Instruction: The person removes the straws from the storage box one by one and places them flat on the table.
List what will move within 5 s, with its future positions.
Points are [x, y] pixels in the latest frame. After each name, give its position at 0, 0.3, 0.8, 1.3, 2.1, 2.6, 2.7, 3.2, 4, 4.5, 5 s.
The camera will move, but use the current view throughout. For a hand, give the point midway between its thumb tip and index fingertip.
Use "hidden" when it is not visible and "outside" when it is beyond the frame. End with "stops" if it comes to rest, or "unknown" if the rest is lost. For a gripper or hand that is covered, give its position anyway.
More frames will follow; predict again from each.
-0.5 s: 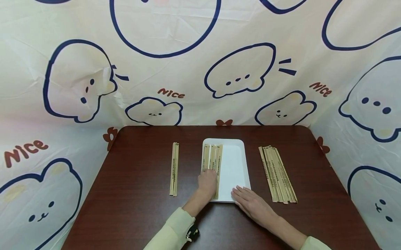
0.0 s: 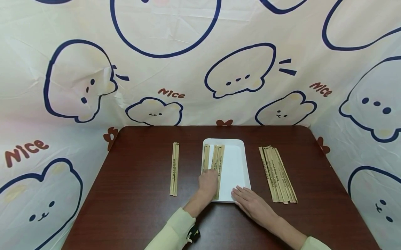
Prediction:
paper-wrapped straw: [213, 168] [214, 168] [215, 167] [209, 165] [190, 162] [180, 163] [178, 163] [176, 164] [176, 164] [173, 167] [173, 167]
left hand: [208, 176] [207, 176] [208, 175] [203, 170] [185, 169] [177, 170] [176, 171] [173, 171] [172, 171] [181, 167] [198, 164]

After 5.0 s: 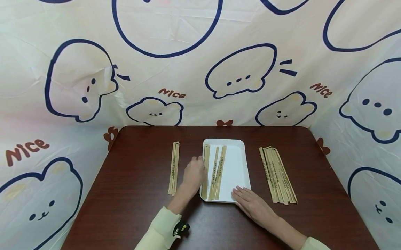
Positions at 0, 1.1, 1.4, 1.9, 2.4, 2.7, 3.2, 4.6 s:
paper-wrapped straw: [214, 173] [215, 167] [215, 167] [214, 168] [214, 169] [214, 167] [211, 165] [189, 163]
left hand: [198, 164] [209, 177] [209, 178] [209, 178] [209, 178] [209, 176] [205, 174] [185, 170]

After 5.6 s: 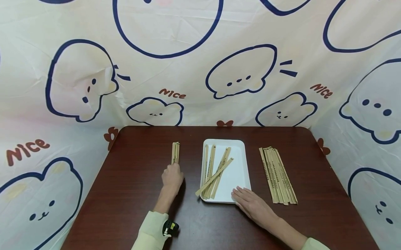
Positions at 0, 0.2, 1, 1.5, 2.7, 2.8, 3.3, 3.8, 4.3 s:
paper-wrapped straw: [215, 176] [215, 176] [215, 176] [215, 176] [218, 174] [218, 174] [217, 173] [211, 168] [200, 163]
left hand: [174, 173] [174, 174] [178, 172] [197, 167] [211, 177] [211, 177] [210, 177] [204, 173] [194, 169]

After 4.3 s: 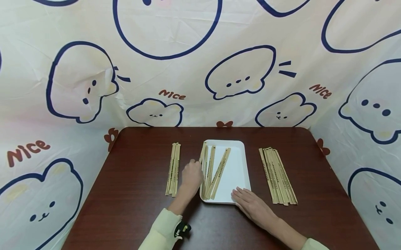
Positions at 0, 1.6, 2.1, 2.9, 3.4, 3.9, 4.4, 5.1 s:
paper-wrapped straw: [199, 164] [182, 164] [182, 164] [182, 168] stops
left hand: [194, 170] [178, 171] [178, 171] [204, 169] [212, 177] [210, 179] [211, 180] [206, 177]

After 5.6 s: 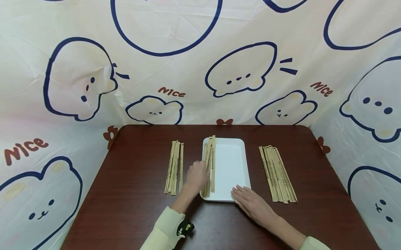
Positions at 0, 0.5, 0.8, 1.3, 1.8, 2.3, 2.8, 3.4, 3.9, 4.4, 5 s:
paper-wrapped straw: [207, 163] [202, 162] [199, 161] [193, 160] [183, 162] [180, 163] [179, 163] [178, 167] stops
left hand: [201, 173] [196, 172] [192, 172] [186, 170] [179, 172] [176, 173] [175, 173] [185, 168] [200, 165] [206, 168] [206, 169]

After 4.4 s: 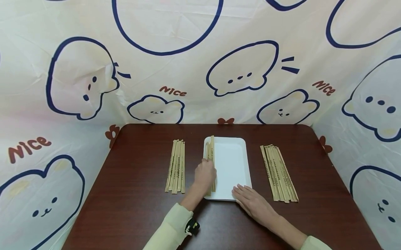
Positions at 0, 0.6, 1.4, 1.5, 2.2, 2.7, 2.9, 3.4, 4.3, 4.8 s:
paper-wrapped straw: [213, 163] [213, 162] [214, 162] [214, 161] [203, 157] [191, 158] [188, 159] [183, 162] [182, 165] [182, 165]
left hand: [207, 167] [208, 168] [208, 168] [207, 167] [198, 164] [187, 166] [184, 167] [180, 170] [179, 168] [199, 163]

